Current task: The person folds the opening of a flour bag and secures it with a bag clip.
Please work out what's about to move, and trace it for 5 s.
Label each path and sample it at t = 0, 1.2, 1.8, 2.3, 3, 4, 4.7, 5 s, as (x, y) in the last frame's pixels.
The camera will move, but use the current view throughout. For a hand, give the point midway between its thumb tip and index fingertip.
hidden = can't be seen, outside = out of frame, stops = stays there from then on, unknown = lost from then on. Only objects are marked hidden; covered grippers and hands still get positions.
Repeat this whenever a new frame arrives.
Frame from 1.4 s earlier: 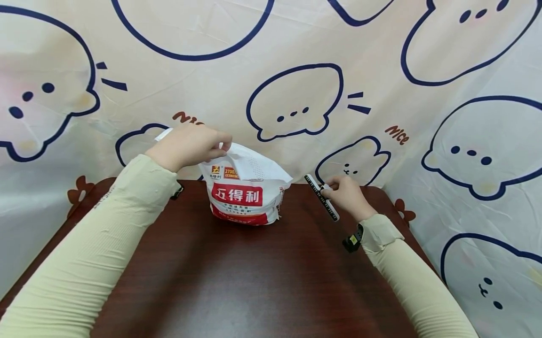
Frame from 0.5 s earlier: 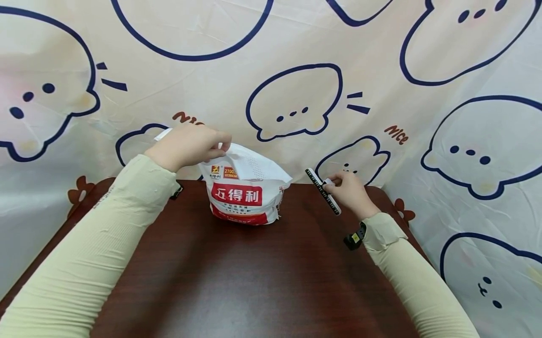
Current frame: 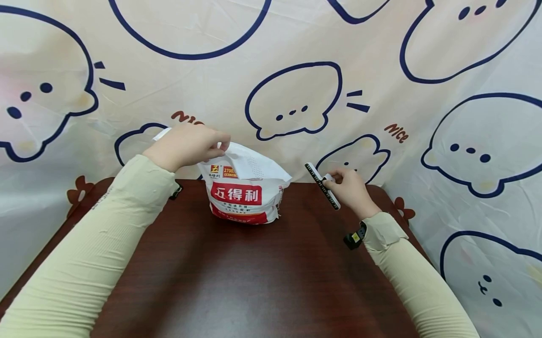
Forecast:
black and white bag clip: (323, 186) (319, 172) (314, 172) (312, 171) (309, 171) (297, 173) (290, 174) (287, 174)
right hand: (319, 180) (317, 169) (312, 170) (311, 170) (309, 168) (297, 168) (290, 170) (287, 170)

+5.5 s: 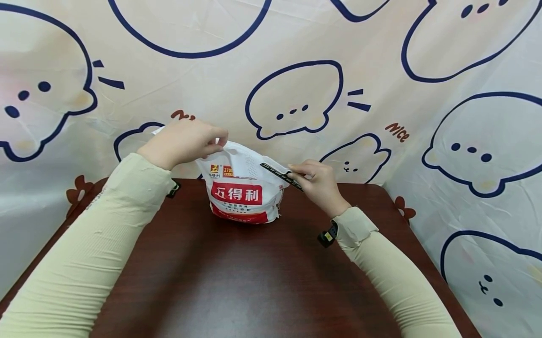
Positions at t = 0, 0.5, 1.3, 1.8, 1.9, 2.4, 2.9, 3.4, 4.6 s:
black and white bag clip: (282, 175) (285, 173) (282, 175) (281, 176) (280, 176) (276, 175) (273, 172) (266, 170) (266, 171)
right hand: (283, 171) (285, 170) (282, 169) (279, 169) (278, 169) (274, 167) (270, 165) stops

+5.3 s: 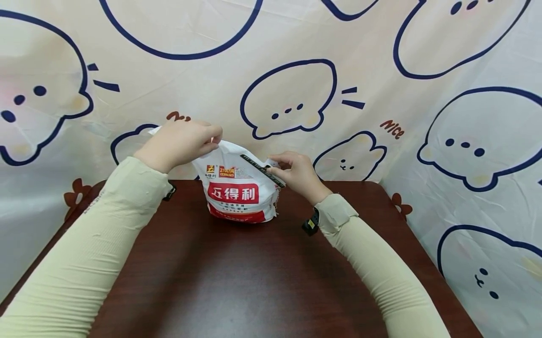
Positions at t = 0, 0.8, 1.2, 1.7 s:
left hand: (210, 147) (208, 145) (200, 147) (194, 154)

